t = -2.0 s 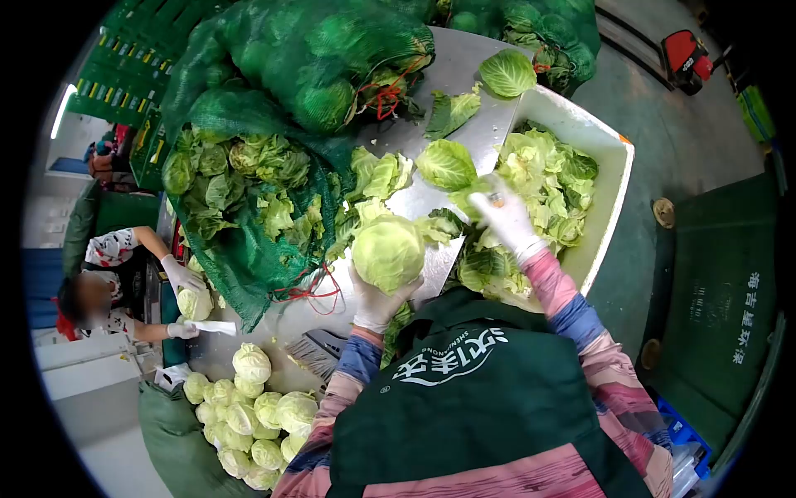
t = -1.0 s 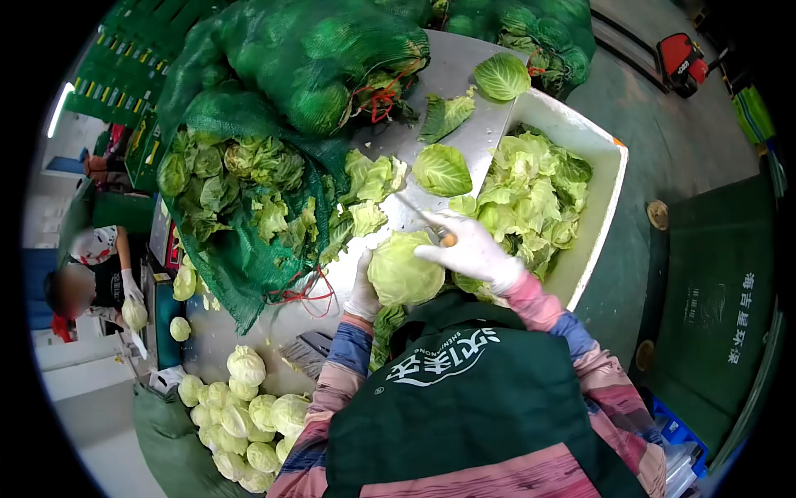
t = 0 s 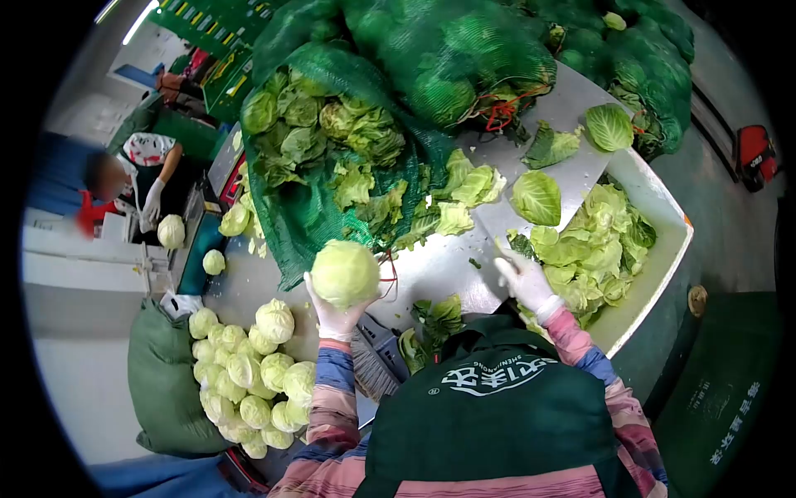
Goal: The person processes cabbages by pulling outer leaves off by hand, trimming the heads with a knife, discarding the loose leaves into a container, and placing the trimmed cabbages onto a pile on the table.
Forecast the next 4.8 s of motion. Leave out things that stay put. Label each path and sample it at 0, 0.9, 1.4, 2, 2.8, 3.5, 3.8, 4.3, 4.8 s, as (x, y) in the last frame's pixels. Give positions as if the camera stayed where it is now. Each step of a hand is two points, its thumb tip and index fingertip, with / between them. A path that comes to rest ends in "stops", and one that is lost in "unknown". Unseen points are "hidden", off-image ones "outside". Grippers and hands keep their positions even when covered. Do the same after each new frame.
pale green cabbage: (345, 274) (427, 285) (430, 289) (297, 285) (223, 249) stops
knife with wooden handle: (496, 247) (492, 248) (530, 226) (506, 244) (509, 250) (500, 246) (499, 247) (514, 242) (518, 262)
blemished leafy cabbage: (377, 139) (377, 139) (377, 139) (377, 139) (379, 134) (383, 170) stops
open green mesh sack of cabbages: (333, 162) (333, 162) (333, 162) (333, 162) (333, 162) (333, 162) (335, 158) (337, 158) (344, 207)
left hand: (321, 281)/(334, 257) (381, 256)/(422, 250) (376, 264)/(421, 256) (272, 297)/(287, 278) (363, 115)/(358, 115) (365, 207)/(353, 189) (350, 227)/(328, 212) (346, 209)/(344, 217) (395, 281)/(393, 288)
right hand: (496, 263)/(494, 253) (491, 264)/(488, 228) (523, 231)/(516, 217) (514, 266)/(511, 259) (515, 271)/(516, 265) (507, 267)/(508, 262) (504, 268)/(507, 264) (517, 266)/(520, 260) (526, 276)/(521, 275)

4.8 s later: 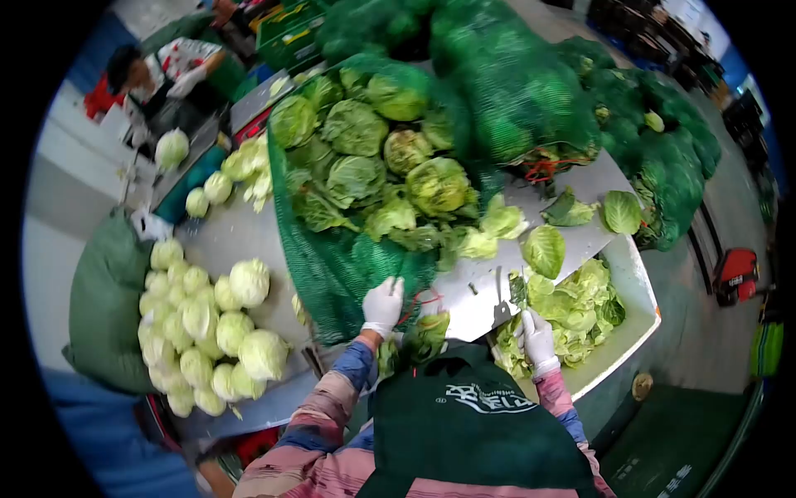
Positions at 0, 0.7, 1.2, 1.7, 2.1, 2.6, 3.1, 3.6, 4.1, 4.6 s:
knife with wooden handle: (519, 299) (466, 320) (474, 328) (496, 327) (537, 317) (545, 307) (509, 258) (553, 278) (561, 290) (555, 294)
blemished leafy cabbage: (438, 187) (438, 187) (438, 187) (438, 187) (438, 187) (457, 208) (473, 243) (544, 267) (556, 277) (556, 279)
open green mesh sack of cabbages: (367, 193) (373, 212) stops
gray bristle brush: (357, 319) (357, 319) (330, 368) (319, 358) (351, 386) stops
left hand: (401, 280)/(395, 287) (300, 343)/(285, 337) (322, 341)/(306, 338) (301, 358)/(291, 352) (319, 267)/(311, 256) (450, 180)/(448, 180) (473, 247)/(463, 210) (536, 294)/(551, 229) (553, 301)/(562, 250) (552, 304)/(565, 250)
right hand: (524, 313)/(517, 311) (470, 337)/(467, 332) (477, 346)/(474, 338) (501, 349)/(499, 341) (533, 329)/(534, 326) (542, 316)/(547, 305) (505, 264)/(508, 263) (549, 290)/(546, 291) (557, 307)/(559, 310) (550, 305)/(549, 308)

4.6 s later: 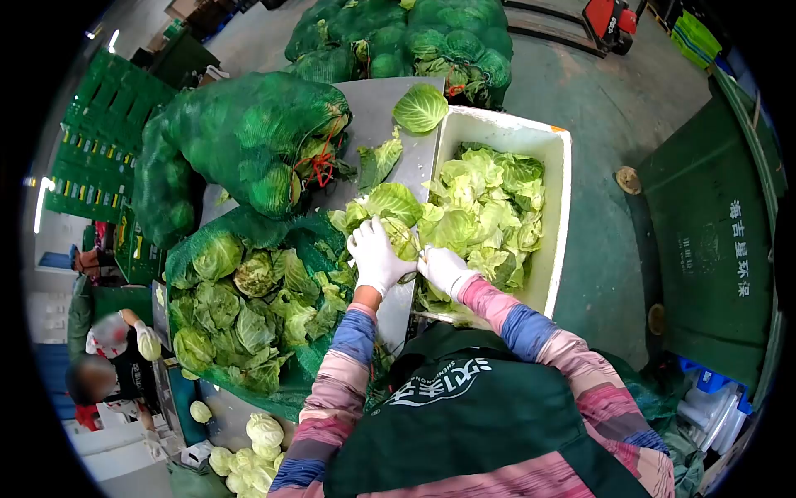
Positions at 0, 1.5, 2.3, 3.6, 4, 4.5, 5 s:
knife with wooden handle: (417, 245) (524, 259) (511, 239) (355, 278) (364, 297) (361, 293) (381, 293)
green cabbage: (254, 326) hidden (255, 328) (342, 302) (342, 299) (343, 298) (346, 307)
right hand: (420, 259)/(428, 258) (514, 272)/(514, 283) (508, 260)/(510, 266) (355, 290)/(358, 280) (370, 308)/(371, 296) (370, 302)/(373, 295) (388, 303)/(393, 298)

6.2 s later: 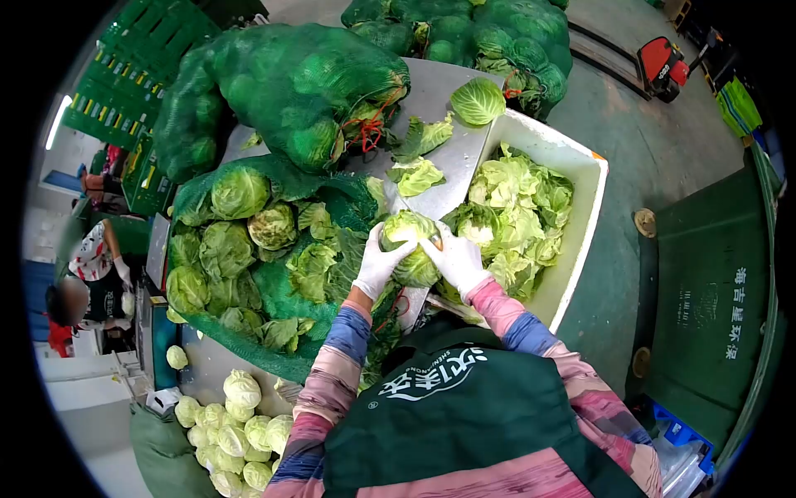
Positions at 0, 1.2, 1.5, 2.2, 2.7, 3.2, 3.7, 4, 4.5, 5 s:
knife with wooden handle: (430, 235) (449, 213) (427, 214) (438, 202) (434, 215) (451, 195) (434, 214) (421, 222) (470, 218) (432, 211)
green cabbage: (409, 243) (423, 228) (424, 223) (426, 234) (426, 224) (433, 231) (422, 234) (420, 234) (417, 240) (407, 241)
left hand: (413, 244)/(387, 223) (441, 251)/(394, 209) (444, 245)/(401, 203) (425, 265)/(393, 206) (439, 245)/(405, 201) (445, 251)/(407, 215) (436, 248)/(401, 211) (438, 248)/(404, 218) (428, 255)/(393, 229) (409, 251)/(383, 232)
right hand: (422, 244)/(439, 227) (456, 231)/(455, 219) (434, 231)/(446, 206) (435, 226)/(450, 209) (440, 229)/(454, 214) (460, 205)/(462, 217) (445, 232)/(449, 199) (431, 234)/(434, 207) (471, 218)/(490, 205) (430, 243)/(438, 233)

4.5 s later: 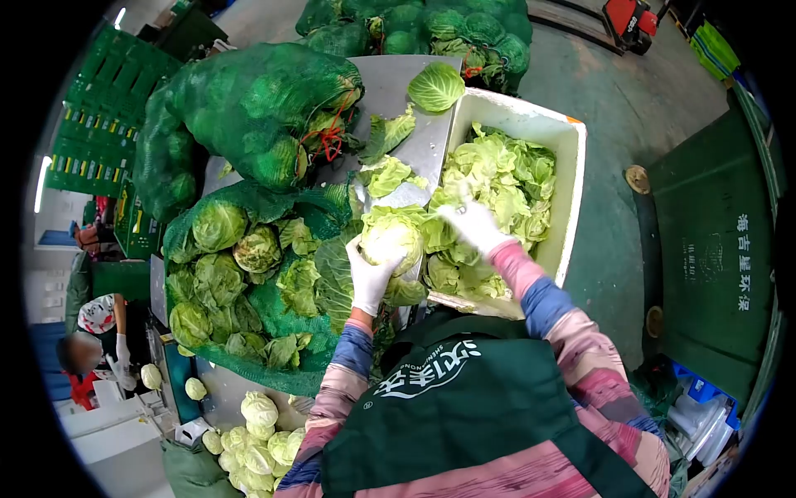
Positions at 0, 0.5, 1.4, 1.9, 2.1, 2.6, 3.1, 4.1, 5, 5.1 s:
knife with wooden handle: (442, 209) (402, 209) (401, 210) (482, 193) (450, 195) (392, 220) (449, 202) (399, 218) (394, 227) (369, 234)
green cabbage: (391, 242) (382, 243) (392, 232) (387, 246) (395, 247) (393, 231) (383, 247) (379, 272) (318, 283) (320, 286)
left hand: (403, 255)/(366, 235) (385, 254)/(359, 239) (409, 237)/(373, 217) (385, 271)/(356, 233) (387, 271)/(365, 225) (414, 247)/(370, 217) (390, 269)/(357, 235) (397, 294)/(358, 260) (305, 291)/(341, 265) (306, 294)/(342, 268)
right hand: (441, 210)/(462, 192) (404, 242)/(413, 230) (414, 225)/(421, 205) (475, 192)/(481, 186) (442, 201)/(447, 180) (409, 234)/(414, 215) (440, 210)/(454, 191) (419, 242)/(424, 236) (397, 251)/(396, 231) (368, 262)/(367, 239)

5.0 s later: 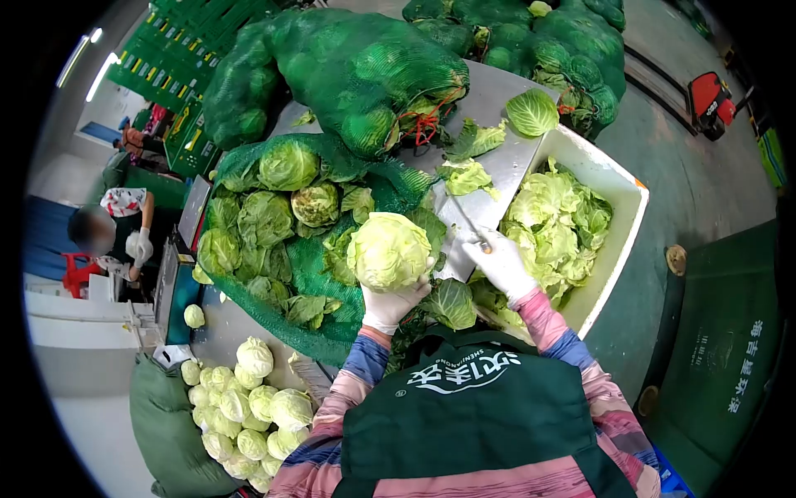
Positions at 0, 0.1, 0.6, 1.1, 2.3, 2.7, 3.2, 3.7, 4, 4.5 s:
knife with wooden handle: (470, 225) (452, 223) (513, 198) (462, 240) (411, 241) (480, 241) (466, 295) (439, 279) (453, 275) (431, 267)
green cabbage: (389, 251) (389, 255) (384, 275) (402, 291) (374, 261) (348, 270) (218, 334) (175, 296) stops
large leafy cabbage: (265, 219) (265, 219) (265, 219) (265, 219) (265, 219) (265, 219) (265, 219) (265, 219) (271, 217) (299, 268)
left hand: (363, 257)/(409, 244) (363, 260)/(408, 247) (347, 268)/(397, 259) (367, 267)/(405, 259) (362, 261)/(406, 240) (319, 275)/(361, 249) (209, 354)/(218, 335) (205, 248)/(207, 242) (257, 196)/(244, 206) (263, 283)/(260, 280)
right hand: (467, 249)/(470, 230) (444, 248)/(445, 227) (498, 225)/(489, 225) (442, 251)/(441, 256) (415, 275)/(422, 247) (481, 246)/(484, 240) (473, 287)/(475, 289) (442, 299)/(447, 296) (456, 299)/(464, 293) (431, 285)/(437, 281)

